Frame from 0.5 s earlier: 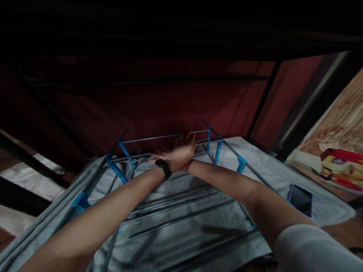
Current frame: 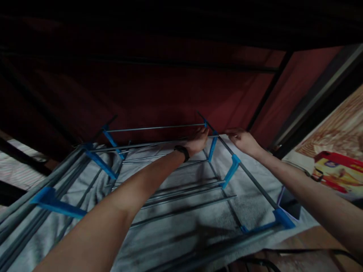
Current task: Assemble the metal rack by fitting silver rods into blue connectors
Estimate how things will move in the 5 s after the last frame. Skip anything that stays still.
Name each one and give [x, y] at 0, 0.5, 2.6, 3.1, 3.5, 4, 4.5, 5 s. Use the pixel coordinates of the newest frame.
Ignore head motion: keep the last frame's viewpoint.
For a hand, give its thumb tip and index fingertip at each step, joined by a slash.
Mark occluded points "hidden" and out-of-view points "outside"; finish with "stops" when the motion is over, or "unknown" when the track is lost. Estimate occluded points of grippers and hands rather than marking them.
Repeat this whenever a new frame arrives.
left hand: [207, 138]/[210, 132] [215, 136]/[216, 131] [216, 139]/[211, 143] [212, 141]/[212, 142] stops
right hand: [228, 136]/[221, 135] [217, 143]/[211, 140] [214, 140]/[209, 139] stops

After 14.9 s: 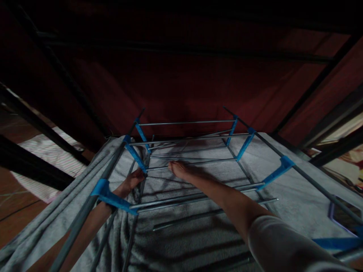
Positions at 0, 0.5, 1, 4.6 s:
right hand: [169, 169]/[169, 170] [170, 170]/[169, 172] [169, 170]/[170, 171] [182, 169]/[184, 170]

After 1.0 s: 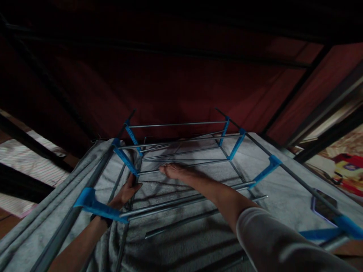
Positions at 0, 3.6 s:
right hand: [163, 174]/[163, 174] [176, 171]/[178, 173]

